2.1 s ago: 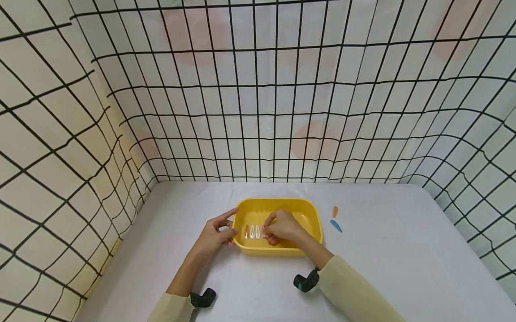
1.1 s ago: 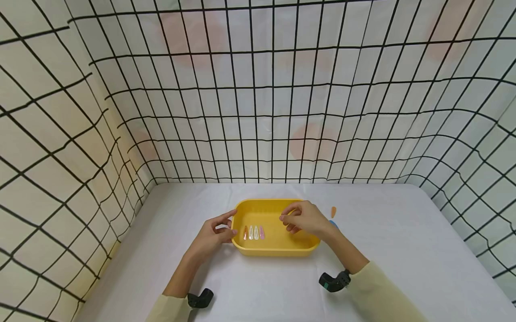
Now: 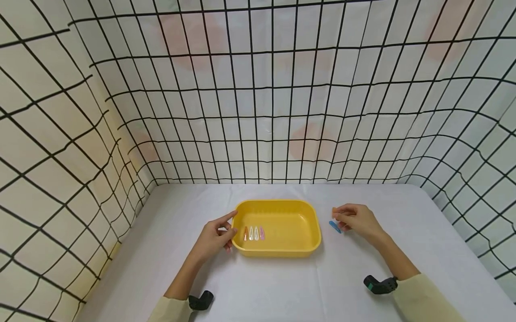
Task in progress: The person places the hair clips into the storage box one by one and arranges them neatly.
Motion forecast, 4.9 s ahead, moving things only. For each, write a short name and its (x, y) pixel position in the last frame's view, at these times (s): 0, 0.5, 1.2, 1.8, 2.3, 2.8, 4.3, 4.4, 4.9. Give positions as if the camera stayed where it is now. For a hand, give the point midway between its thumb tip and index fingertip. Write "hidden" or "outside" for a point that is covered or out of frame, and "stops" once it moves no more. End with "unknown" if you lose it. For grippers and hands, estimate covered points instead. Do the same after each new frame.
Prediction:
orange hair clip: (334, 213) (333, 212) (336, 218) (339, 214) (341, 213) (328, 214) (268, 229) (268, 230) (268, 233)
right hand: (337, 213) (338, 207) (339, 213) (343, 217) (343, 212) (331, 211) (272, 227) (272, 228) (272, 232)

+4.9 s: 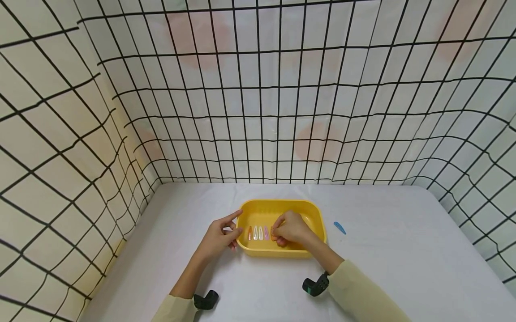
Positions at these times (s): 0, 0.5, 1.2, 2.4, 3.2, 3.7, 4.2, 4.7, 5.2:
right hand: (276, 232) (277, 232) (291, 220) (339, 224) (349, 219) (346, 225) (347, 226) (347, 224) (346, 220)

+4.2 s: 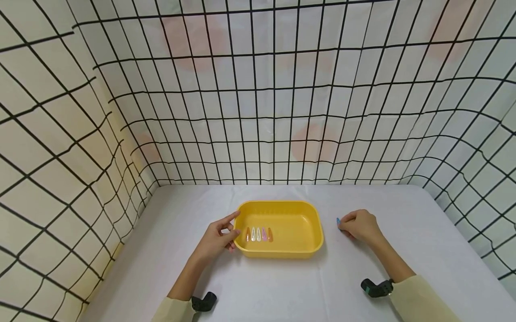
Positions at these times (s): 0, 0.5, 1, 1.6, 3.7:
blue hair clip: (339, 223) (340, 223) (339, 222) (331, 216) (277, 233)
right hand: (344, 225) (344, 224) (343, 220) (334, 214) (281, 232)

